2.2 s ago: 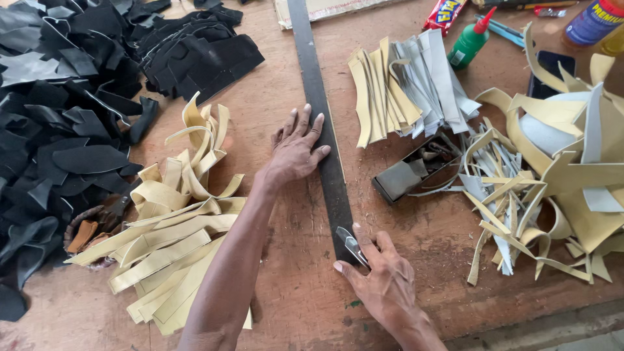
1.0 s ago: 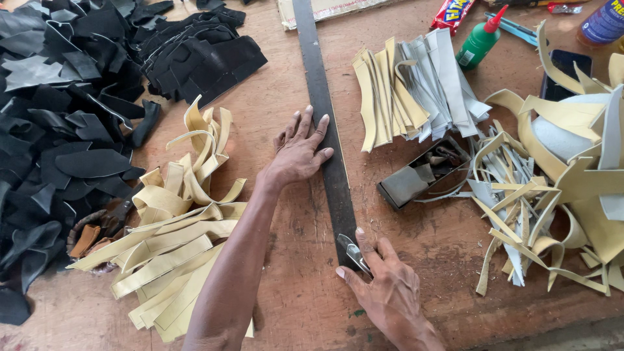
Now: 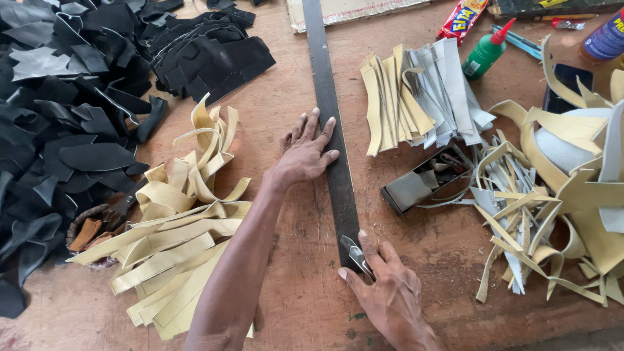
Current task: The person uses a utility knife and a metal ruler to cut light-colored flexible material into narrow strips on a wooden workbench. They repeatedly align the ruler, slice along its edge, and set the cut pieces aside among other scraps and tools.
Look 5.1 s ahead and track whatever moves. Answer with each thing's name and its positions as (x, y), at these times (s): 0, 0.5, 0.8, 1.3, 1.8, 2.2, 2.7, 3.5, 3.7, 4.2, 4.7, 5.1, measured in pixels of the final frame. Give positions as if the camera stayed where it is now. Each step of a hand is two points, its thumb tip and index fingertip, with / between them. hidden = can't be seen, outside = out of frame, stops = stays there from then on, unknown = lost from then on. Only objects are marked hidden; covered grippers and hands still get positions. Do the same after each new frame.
utility knife: (357, 256) (359, 256) (385, 250) (441, 197) (422, 199) (422, 196) (431, 203) (415, 202) (421, 201) (422, 200) (369, 114) (358, 118)
left hand: (339, 154)/(333, 120) (340, 189)/(329, 119) (342, 188)/(328, 118) (340, 188)/(330, 116) (340, 189)/(328, 117) (340, 190)/(329, 117) (341, 189)/(331, 116) (342, 187)/(331, 113) (343, 187)/(332, 115) (343, 190)/(330, 113) (346, 190)/(331, 110) (347, 186)/(334, 114)
right hand: (342, 274)/(364, 234) (341, 273)/(365, 231) (380, 262)/(375, 235) (452, 214)/(431, 189) (428, 213)/(408, 194) (429, 208)/(414, 196) (440, 210)/(420, 187) (433, 213)/(408, 199) (439, 209)/(413, 189) (426, 206)/(410, 187) (359, 104)/(359, 104) (342, 106)/(338, 108)

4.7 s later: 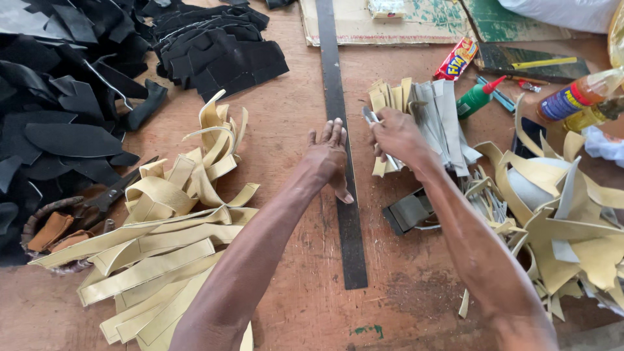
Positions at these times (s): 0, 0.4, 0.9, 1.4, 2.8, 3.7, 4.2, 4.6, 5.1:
utility knife: (381, 137) (368, 138) (372, 140) (374, 159) (378, 146) (373, 159) (371, 218) (390, 199) (372, 137)
left hand: (350, 205)/(341, 127) (350, 201)/(342, 131) (351, 205)/(341, 130) (347, 199)/(354, 144) (347, 208)/(345, 138) (348, 209)/(351, 139) (350, 207)/(348, 135) (345, 207)/(348, 147) (347, 209)/(349, 142)
right hand: (375, 126)/(371, 125) (356, 125)/(349, 126) (353, 125)/(355, 133) (361, 149)/(362, 154) (365, 130)/(363, 137) (358, 149)/(359, 155) (372, 217)/(368, 209) (382, 182)/(384, 191) (359, 122)/(355, 128)

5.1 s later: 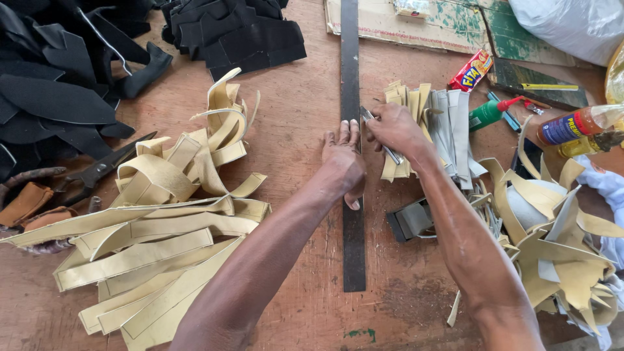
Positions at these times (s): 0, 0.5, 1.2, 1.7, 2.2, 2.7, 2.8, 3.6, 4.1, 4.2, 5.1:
long dark metal ruler: (350, 118) (350, 118) (350, 118) (350, 118) (350, 118) (340, 129) (326, 144) (323, 150) stops
utility knife: (384, 139) (384, 167) (405, 219) (380, 125) (514, 197) (481, 251) (430, 266) (381, 279) (376, 275) (376, 276) (377, 286)
straight pale yellow strip: hidden hidden hidden hidden hidden (354, 162) (354, 162) (354, 162) (361, 159) (366, 149) (414, 138)
thin pale offcut sliver: hidden hidden hidden (360, 143) (435, 210) (455, 284) stops
left hand: (350, 210)/(359, 141) (351, 210)/(364, 142) (354, 208)/(356, 139) (351, 211)/(357, 137) (353, 207)/(354, 129) (333, 224)/(345, 139) (320, 234)/(331, 148) (358, 173)/(347, 160) (361, 156)/(352, 151) (365, 148)/(357, 142) (322, 284)/(305, 253)
right hand: (374, 122)/(368, 127) (372, 156)/(370, 157) (390, 214)/(388, 213) (365, 117)/(373, 112) (487, 203)/(484, 173) (461, 265)/(467, 248) (415, 274)/(420, 252) (368, 281)/(375, 257) (368, 282)/(370, 267) (368, 283)/(370, 264) (361, 287)/(357, 272)

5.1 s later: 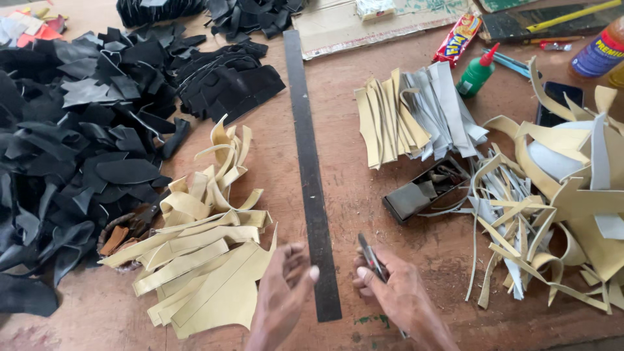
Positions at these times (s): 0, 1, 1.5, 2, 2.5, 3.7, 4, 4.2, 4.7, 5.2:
long dark metal ruler: (308, 162) (319, 161) (336, 151) (330, 126) (331, 130) (325, 150) (325, 151) (332, 146) stops
utility knife: (376, 269) (366, 288) (375, 269) (369, 274) (370, 274) (369, 297) (375, 301) (382, 296) (384, 294) (389, 299)
wide irregular pale yellow piece: (222, 291) (222, 291) (222, 291) (222, 291) (241, 301) (349, 168) (351, 168) (351, 168) (354, 169) (359, 167)
left hand: (314, 270)/(300, 246) (333, 256)/(330, 254) (337, 236)/(337, 231) (303, 243)/(300, 221) (241, 278)/(238, 274) (310, 139)/(311, 143) (321, 149)/(310, 129) (324, 136)/(313, 121) (337, 179)/(316, 173) (329, 173)/(333, 186)
right hand: (357, 270)/(357, 258) (346, 273)/(344, 258) (357, 272)/(362, 249) (357, 253)/(354, 242) (355, 253)/(353, 242) (352, 286)/(349, 274) (358, 291)/(359, 269) (367, 279)/(365, 257) (370, 274)/(367, 254) (373, 281)/(370, 260)

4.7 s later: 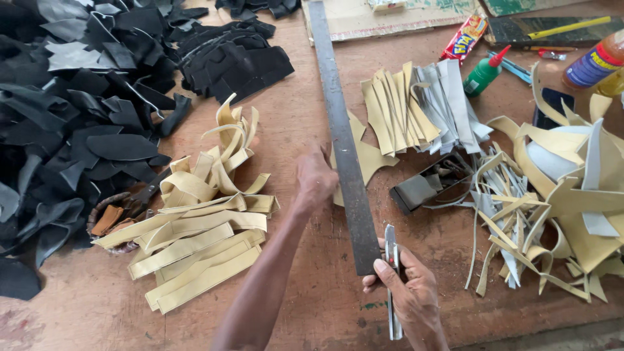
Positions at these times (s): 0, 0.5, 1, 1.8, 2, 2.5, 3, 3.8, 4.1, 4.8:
long dark metal ruler: (341, 135) (344, 137) (336, 125) (336, 133) (338, 132) (338, 133) (337, 134) (334, 122) stops
utility knife: (393, 281) (397, 286) (368, 269) (364, 270) (363, 271) (363, 271) (365, 271) (391, 166) (366, 141) (368, 137)
left hand: (346, 168)/(325, 160) (338, 162)/(340, 174) (341, 161)/(337, 130) (348, 190)/(337, 132) (348, 191)/(337, 131) (348, 191)/(338, 131) (352, 191)/(339, 129) (350, 206)/(340, 133) (351, 207)/(343, 138) (352, 206)/(343, 132)
right hand: (380, 262)/(376, 242) (382, 268)/(377, 249) (346, 285)/(373, 241) (349, 286)/(370, 243) (349, 286)/(371, 242) (349, 285)/(371, 243) (350, 285)/(372, 242) (375, 148)/(375, 155) (353, 132)/(351, 137) (347, 127)/(355, 138)

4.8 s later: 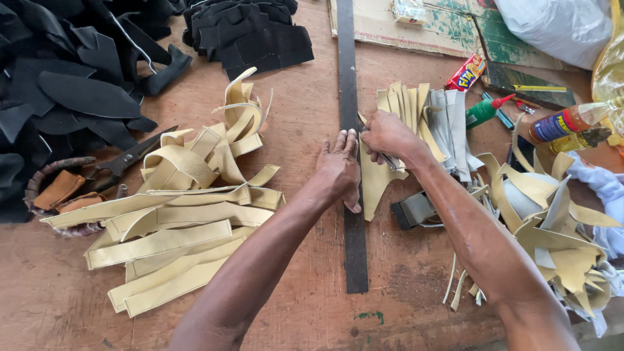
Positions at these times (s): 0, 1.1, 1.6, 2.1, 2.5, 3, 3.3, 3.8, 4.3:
utility knife: (382, 148) (390, 259) (399, 196) (386, 149) (382, 155) (391, 210) (383, 239) (400, 226) (384, 147)
left hand: (354, 214)/(355, 136) (355, 210)/(353, 152) (354, 210)/(356, 146) (356, 214)/(358, 149) (356, 213)/(359, 148) (355, 209)/(358, 144) stops
right hand: (364, 133)/(368, 145) (376, 233)/(374, 244) (391, 177)/(386, 177) (369, 132)/(366, 142) (368, 142)/(368, 144) (373, 192)/(368, 192) (376, 224)/(372, 225) (388, 208)/(391, 219) (369, 132)/(366, 140)

